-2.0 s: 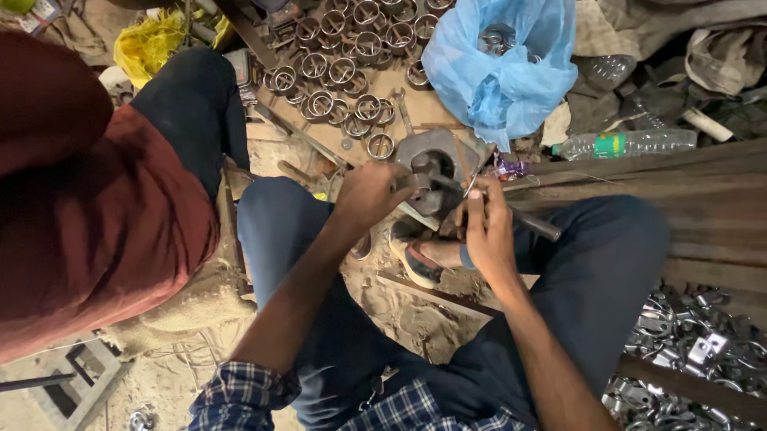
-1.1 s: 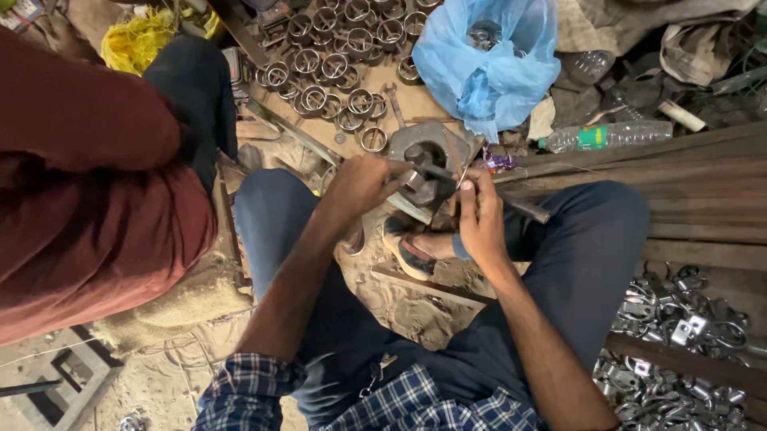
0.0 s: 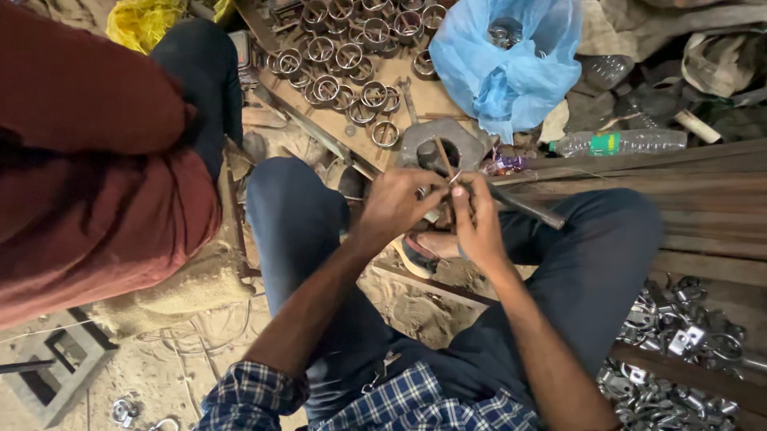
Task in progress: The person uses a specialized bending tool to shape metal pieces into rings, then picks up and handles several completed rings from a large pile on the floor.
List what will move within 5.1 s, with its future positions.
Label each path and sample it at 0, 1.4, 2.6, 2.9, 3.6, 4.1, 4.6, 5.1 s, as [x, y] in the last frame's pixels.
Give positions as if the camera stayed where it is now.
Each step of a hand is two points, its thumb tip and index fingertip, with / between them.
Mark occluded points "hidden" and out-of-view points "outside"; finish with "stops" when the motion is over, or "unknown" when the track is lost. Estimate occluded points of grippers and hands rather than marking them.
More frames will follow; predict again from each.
short dark metal pipe sleeve: [434, 196] [416, 177] [415, 178] [415, 178] [417, 173] stops
thin rusty metal pin: [445, 159] [447, 199] [440, 192] [437, 191] [438, 178] stops
shiny steel ring: [454, 178] [408, 185] [422, 176] [422, 176] [419, 168] stops
left hand: [446, 191]/[447, 180] [404, 195]/[400, 190] [406, 192]/[401, 185] [405, 190]/[404, 183] [408, 185]/[405, 178] stops
right hand: [456, 189]/[451, 186] [465, 215]/[465, 217] [455, 207]/[453, 204] [455, 207]/[448, 199] [459, 194]/[456, 185] [462, 189]/[456, 184] [459, 193]/[456, 188] [457, 190]/[449, 192]

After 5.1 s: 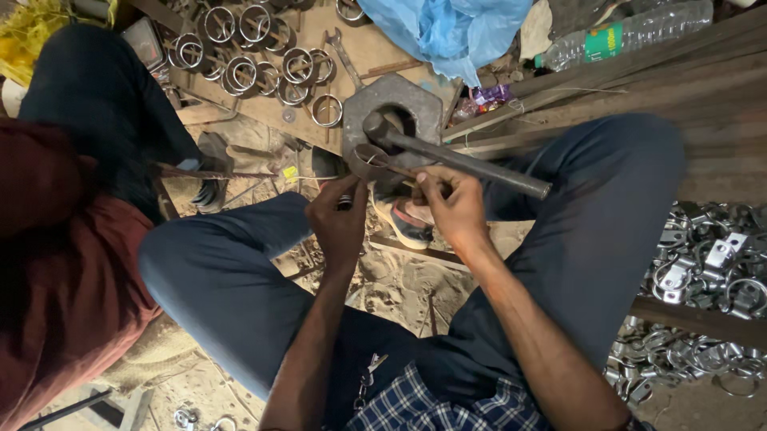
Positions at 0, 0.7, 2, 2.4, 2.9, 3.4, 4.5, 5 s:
thin rusty metal pin: [392, 169] [388, 167] [388, 167] [386, 170] [386, 171] [387, 169] [377, 179] [382, 179]
shiny steel ring: [373, 154] [369, 155] [370, 159] [368, 162] [371, 161] [372, 159] [362, 170] [368, 171]
left hand: [364, 181]/[357, 171] [363, 180]/[356, 174] [363, 183]/[356, 177] [356, 182]/[347, 162] [364, 181]/[349, 161] [364, 180]/[347, 158] [358, 186]/[367, 191] [364, 188]/[370, 199]
right hand: [420, 174]/[412, 177] [419, 180]/[412, 176] [420, 180]/[413, 176] [420, 184]/[413, 180] [420, 186]/[413, 184] [419, 185]/[412, 182] [402, 193]/[402, 193] [405, 193]/[406, 190]

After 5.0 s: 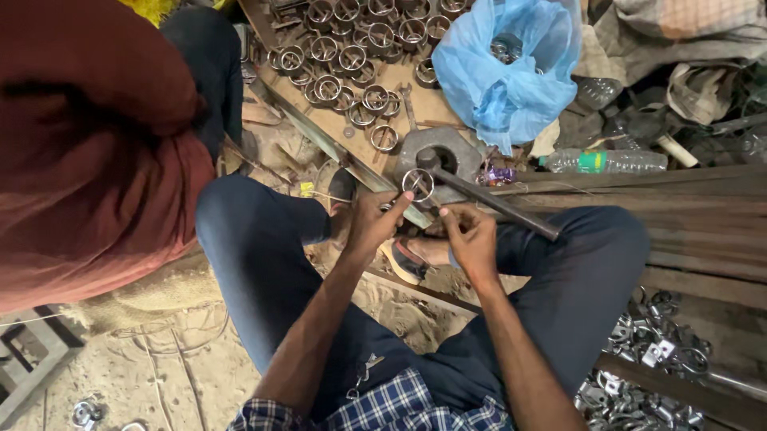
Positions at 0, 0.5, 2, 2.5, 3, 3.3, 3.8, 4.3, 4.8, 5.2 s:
metal-handled hammer: [479, 195] [479, 195] [497, 202] [482, 201] [497, 175] [475, 169] [477, 182] stops
short dark metal pipe sleeve: [417, 187] [419, 178] [428, 181] [421, 183] [414, 170] [407, 173] [409, 174] [407, 174] [404, 175] [402, 178]
thin rusty metal pin: [427, 195] [429, 190] hidden hidden [415, 172] [409, 174] [411, 176] [412, 177] [407, 177] [406, 179]
shiny steel ring: [418, 184] [420, 175] hidden hidden [414, 169] [407, 172] [408, 173] [407, 172] [403, 173] [402, 175]
left hand: [413, 196]/[410, 208] [414, 194]/[405, 186] [425, 194]/[414, 173] [425, 193]/[413, 174] [412, 178]/[402, 192] [403, 180]/[402, 201] [402, 182]/[405, 203] [403, 183]/[405, 203] [415, 198]/[376, 144] [423, 198]/[367, 151]
right hand: [442, 211]/[443, 209] [438, 202]/[441, 199] [509, 245]/[512, 205] [499, 243]/[494, 208] [510, 213]/[512, 176] [491, 194]/[489, 166] [432, 200]/[432, 185] [431, 191]/[428, 179] [426, 189]/[427, 181] [435, 181]/[433, 173]

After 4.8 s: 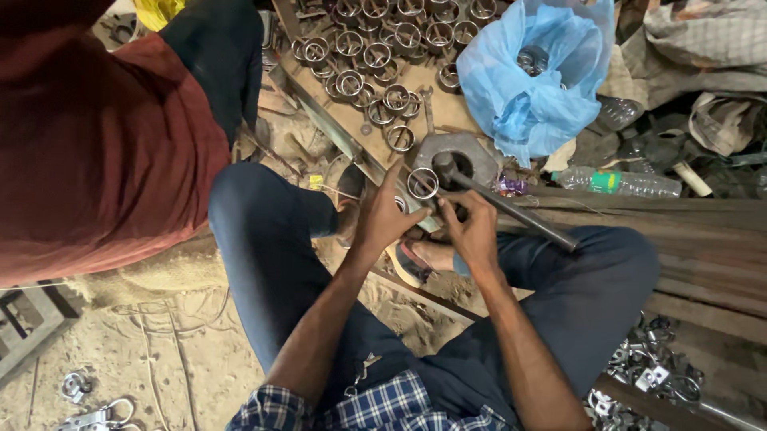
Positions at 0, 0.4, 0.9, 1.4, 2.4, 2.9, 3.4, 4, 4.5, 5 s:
short dark metal pipe sleeve: [422, 186] [419, 188] [419, 189] [386, 183] hidden hidden hidden hidden hidden hidden
thin rusty metal pin: [425, 188] [423, 189] [422, 189] [388, 181] hidden hidden hidden hidden hidden hidden
shiny steel ring: [422, 183] [419, 185] [419, 185] [385, 179] hidden hidden hidden hidden hidden hidden
left hand: [430, 209]/[398, 152] [438, 210]/[388, 157] [442, 208]/[398, 163] [412, 200]/[359, 154] [372, 60]/[337, 42] [381, 1]/outside outside outside [389, 1]/outside [389, 12]/outside
right hand: [443, 201]/[444, 194] [453, 195]/[452, 187] [459, 196]/[458, 183] [443, 205]/[441, 189] [433, 234]/[434, 185] [435, 230]/[434, 189] [439, 227]/[434, 181] [439, 233]/[432, 186] [429, 244]/[432, 193] [431, 242]/[430, 191]

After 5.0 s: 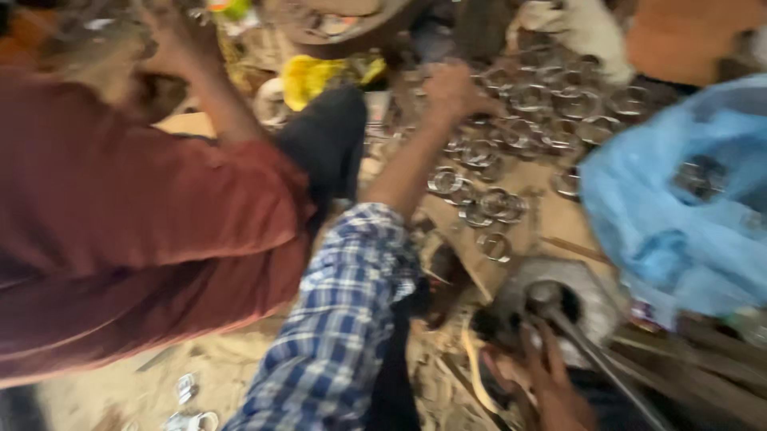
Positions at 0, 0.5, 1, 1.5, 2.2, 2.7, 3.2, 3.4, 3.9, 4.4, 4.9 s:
small bunch of steel rings: hidden [529, 245] [533, 351] [549, 360] [558, 358] [564, 356] [528, 312] [516, 367] [509, 376] [501, 385] [493, 395]
left hand: [499, 114]/[457, 71] [549, 253]/[552, 249] [526, 310]/[540, 320] [549, 334]/[571, 331] [568, 349]/[583, 347] [586, 337]/[592, 337] [523, 289]/[534, 304] [528, 342]/[531, 355] outside outside [505, 368]/[513, 379]
right hand: [513, 377]/[519, 318] [540, 375]/[547, 331] [542, 390]/[557, 369] [568, 379]/[574, 365] [579, 378]/[580, 358] [565, 385]/[581, 360] outside outside outside outside outside

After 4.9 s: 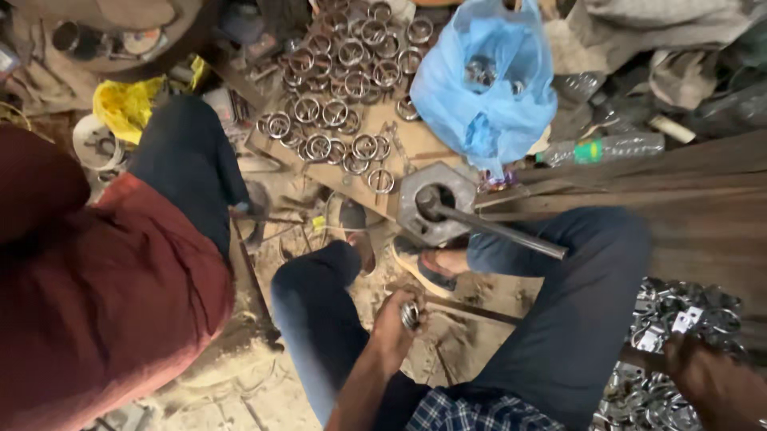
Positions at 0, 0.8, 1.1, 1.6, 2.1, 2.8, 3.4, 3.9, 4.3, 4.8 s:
small bunch of steel rings: [410, 316] [413, 317] [400, 350] [371, 350] [378, 336] [382, 332] [386, 329] [403, 299] [452, 308] [446, 338]
left hand: [409, 291]/[418, 296] [416, 293]/[418, 292] [409, 317]/[411, 327] [387, 334]/[379, 341] [400, 327]/[396, 316] [400, 317]/[396, 311] [404, 315]/[401, 311] [408, 283]/[410, 278] [456, 311]/[460, 297] [454, 321]/[469, 316]
right hand: [690, 365]/[666, 332] [669, 332]/[672, 340] [633, 343]/[646, 322] [504, 313]/[510, 309] [507, 304]/[514, 303] [502, 307]/[511, 307] [506, 306]/[516, 308] [506, 300]/[510, 296] [464, 339]/[460, 285] [454, 347]/[446, 310]

